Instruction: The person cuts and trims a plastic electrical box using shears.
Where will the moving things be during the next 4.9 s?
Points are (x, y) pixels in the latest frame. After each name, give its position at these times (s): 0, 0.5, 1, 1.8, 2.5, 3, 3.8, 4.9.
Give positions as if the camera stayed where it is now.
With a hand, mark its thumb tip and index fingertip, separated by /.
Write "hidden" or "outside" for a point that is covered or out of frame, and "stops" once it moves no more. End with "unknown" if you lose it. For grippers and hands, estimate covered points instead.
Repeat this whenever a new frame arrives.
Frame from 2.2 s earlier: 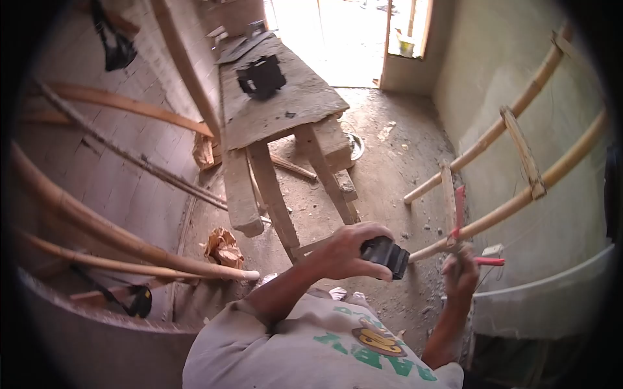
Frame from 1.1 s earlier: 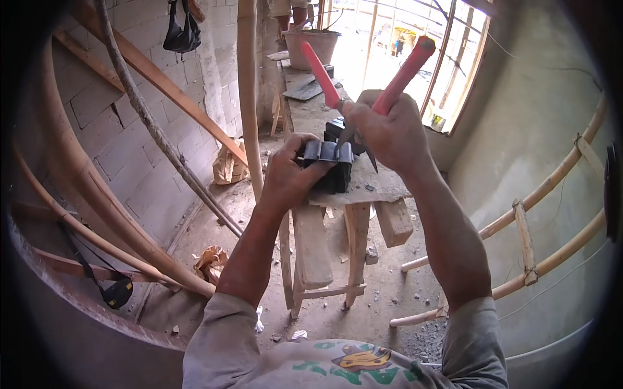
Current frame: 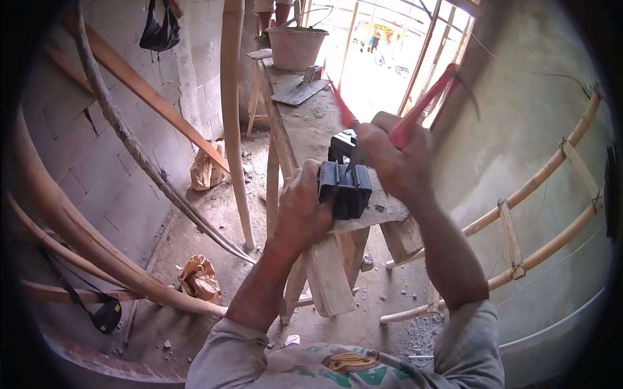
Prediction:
black plastic electrical box: (344, 190) (343, 186) (338, 179) (334, 178) (347, 190) (353, 207) (342, 243) (342, 244)
red-handled shears: (375, 136) (386, 136) (405, 141) (390, 162) (397, 168) (418, 182) (405, 262) (400, 271)
left hand: (332, 186)/(321, 172) (334, 183)/(317, 157) (311, 172)/(295, 139) (340, 213)/(324, 152) (358, 218)/(336, 163) (355, 235)/(342, 190) (343, 266)/(338, 226) (345, 264)/(340, 223)
right hand: (370, 127)/(374, 152) (380, 127)/(376, 143) (399, 132)/(398, 160) (381, 165)/(388, 181) (392, 174)/(395, 191) (422, 180)/(417, 199) (408, 268)/(403, 277) (406, 274)/(407, 285)

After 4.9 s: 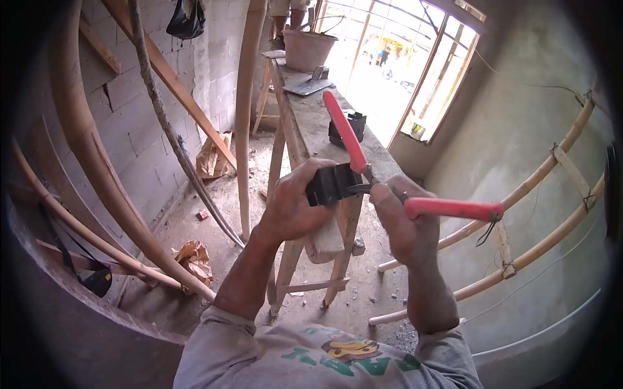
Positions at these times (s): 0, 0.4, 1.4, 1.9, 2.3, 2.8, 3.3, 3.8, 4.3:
black plastic electrical box: (334, 185) (332, 184) (333, 182) (334, 184) (335, 190) (369, 184) (393, 211) (429, 260) (456, 297)
red-handled shears: (380, 189) (380, 189) (501, 192) (376, 182) (389, 195) (396, 218) (457, 209) (441, 259) (410, 331)
left hand: (336, 205)/(333, 167) (333, 198)/(328, 159) (332, 206)/(325, 166) (341, 205)/(331, 160) (351, 213)/(344, 163) (374, 209)/(365, 165) (407, 238)/(389, 190) (433, 273)/(427, 234) (460, 304)/(458, 290)
right hand: (385, 188)/(387, 206) (379, 200)/(377, 186) (457, 195)/(443, 206) (375, 183)/(378, 205) (387, 197)/(388, 210) (399, 228)/(408, 221) (451, 217)/(462, 212) (438, 259)/(436, 258) (403, 324)/(407, 322)

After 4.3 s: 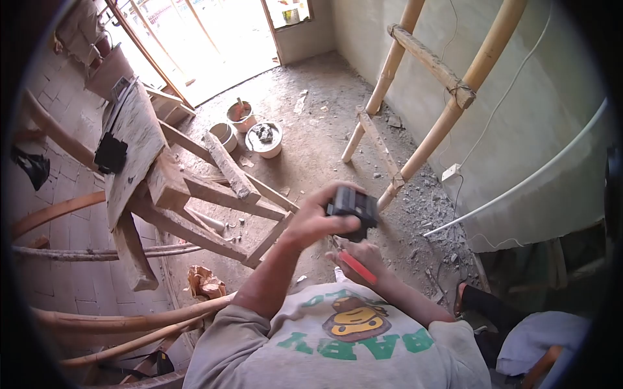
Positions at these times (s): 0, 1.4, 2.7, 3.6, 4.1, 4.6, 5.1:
black plastic electrical box: (352, 210) (375, 341) (398, 274) (397, 262) (386, 272) (381, 275) (382, 280)
red-handled shears: (349, 259) (409, 283) (390, 314) (392, 311) (382, 315) (374, 318) (374, 322)
left hand: (357, 225)/(358, 192) (360, 352)/(394, 342) (386, 288)/(412, 268) (386, 277)/(408, 265) (388, 258)/(380, 258) (402, 257)/(372, 259) (407, 267)/(382, 268)
right hand: (333, 257)/(339, 249) (419, 290)/(397, 278) (380, 327)/(385, 325) (378, 319)/(380, 331) (368, 326)/(377, 332) (363, 327)/(361, 335) (361, 331)/(354, 334)

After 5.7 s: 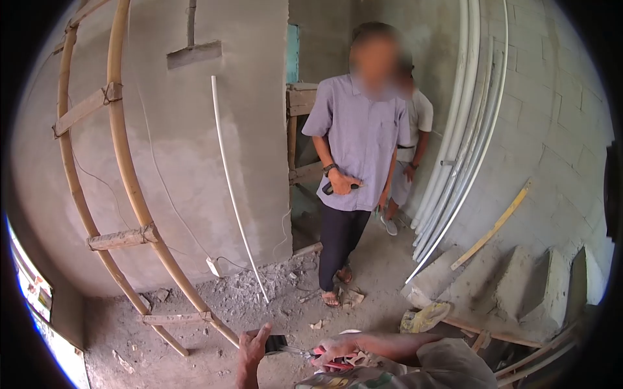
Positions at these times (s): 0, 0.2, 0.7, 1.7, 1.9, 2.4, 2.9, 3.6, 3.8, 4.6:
black plastic electrical box: (275, 343) (276, 346) (270, 339) (254, 337) (247, 332) (231, 353) (218, 385) outside outside outside
red-handled shears: (311, 355) (310, 357) (308, 353) (288, 354) (277, 350) (263, 366) (277, 362) (252, 385) (254, 380) outside
left hand: (268, 325)/(262, 343) (270, 326)/(263, 345) (256, 323)/(262, 332) (235, 322)/(247, 324) (229, 317)/(243, 318) (210, 335)/(225, 337) (210, 368)/(216, 371) (188, 388)/(201, 386) outside outside
right hand: (313, 364)/(321, 367) (314, 365)/(324, 371) (312, 360)/(313, 366) (294, 362)/(299, 371) (285, 360)/(285, 367) (268, 372)/(284, 382) (281, 373)/(298, 370) outside outside outside

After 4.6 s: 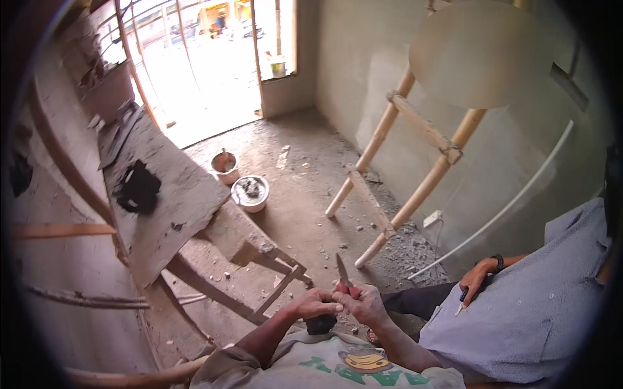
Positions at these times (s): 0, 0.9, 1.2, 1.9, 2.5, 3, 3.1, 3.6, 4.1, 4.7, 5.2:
black plastic electrical box: (321, 323) (289, 326) (288, 328) (290, 291) (291, 279) (291, 275) (291, 273) (299, 276) (298, 278) (297, 262) (312, 259)
red-handled shears: (345, 281) (302, 275) (298, 287) (326, 319) (324, 312) (325, 310) (323, 308) (332, 305) (329, 308) (354, 297) (340, 300)
left hand: (341, 308)/(343, 308) (286, 302)/(299, 296) (287, 301)/(298, 309) (259, 267)/(282, 271) (263, 259)/(279, 262) (266, 254)/(279, 259) (261, 254)/(276, 257) (280, 252)/(288, 259) (274, 253)/(288, 261) (265, 235)/(284, 243) (284, 234)/(299, 242)
right hand: (336, 294)/(338, 285) (284, 294)/(281, 289) (291, 301)/(289, 295) (323, 331)/(323, 332) (324, 328)/(327, 333) (327, 325)/(325, 333) (324, 322)/(320, 331) (333, 320)/(333, 329) (328, 320)/(331, 332) (343, 314)/(348, 325) (336, 316)/(338, 322)

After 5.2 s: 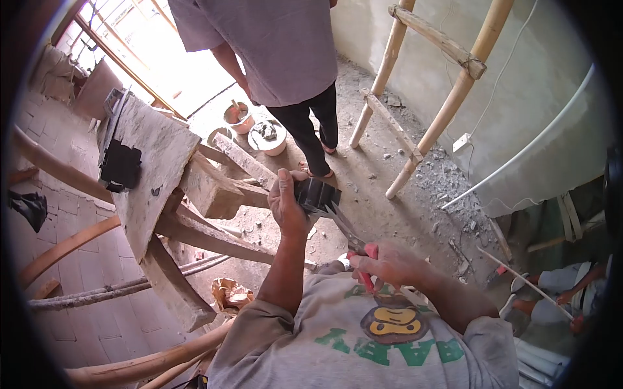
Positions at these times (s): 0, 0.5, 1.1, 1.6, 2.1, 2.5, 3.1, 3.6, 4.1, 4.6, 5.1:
black plastic electrical box: (317, 196) (323, 197) (324, 205) (329, 212) (322, 214) (335, 206) (351, 215) (352, 225) (356, 232) (349, 211) (355, 206)
red-handled shears: (356, 243) (358, 232) (351, 241) (357, 245) (385, 259) (384, 226) (395, 234) (390, 241) (389, 251) (397, 248) (402, 229)
left hand: (280, 172)/(301, 178) (294, 173)/(308, 179) (296, 177)/(310, 185) (315, 176)/(325, 192) (318, 180)/(324, 193) (315, 163)/(335, 182) (350, 170)/(356, 196) (360, 183)/(359, 210) (367, 190)/(364, 217) (365, 181)/(348, 195) (340, 162)/(356, 186)
right hand: (352, 263)/(357, 269) (358, 245)/(358, 263) (350, 260)/(350, 274) (358, 262)/(363, 276) (376, 267)/(376, 277) (382, 243)/(385, 238) (399, 241)/(407, 246) (391, 250)/(400, 251) (382, 263)/(390, 260) (396, 254)/(408, 252) (391, 241)/(404, 236)

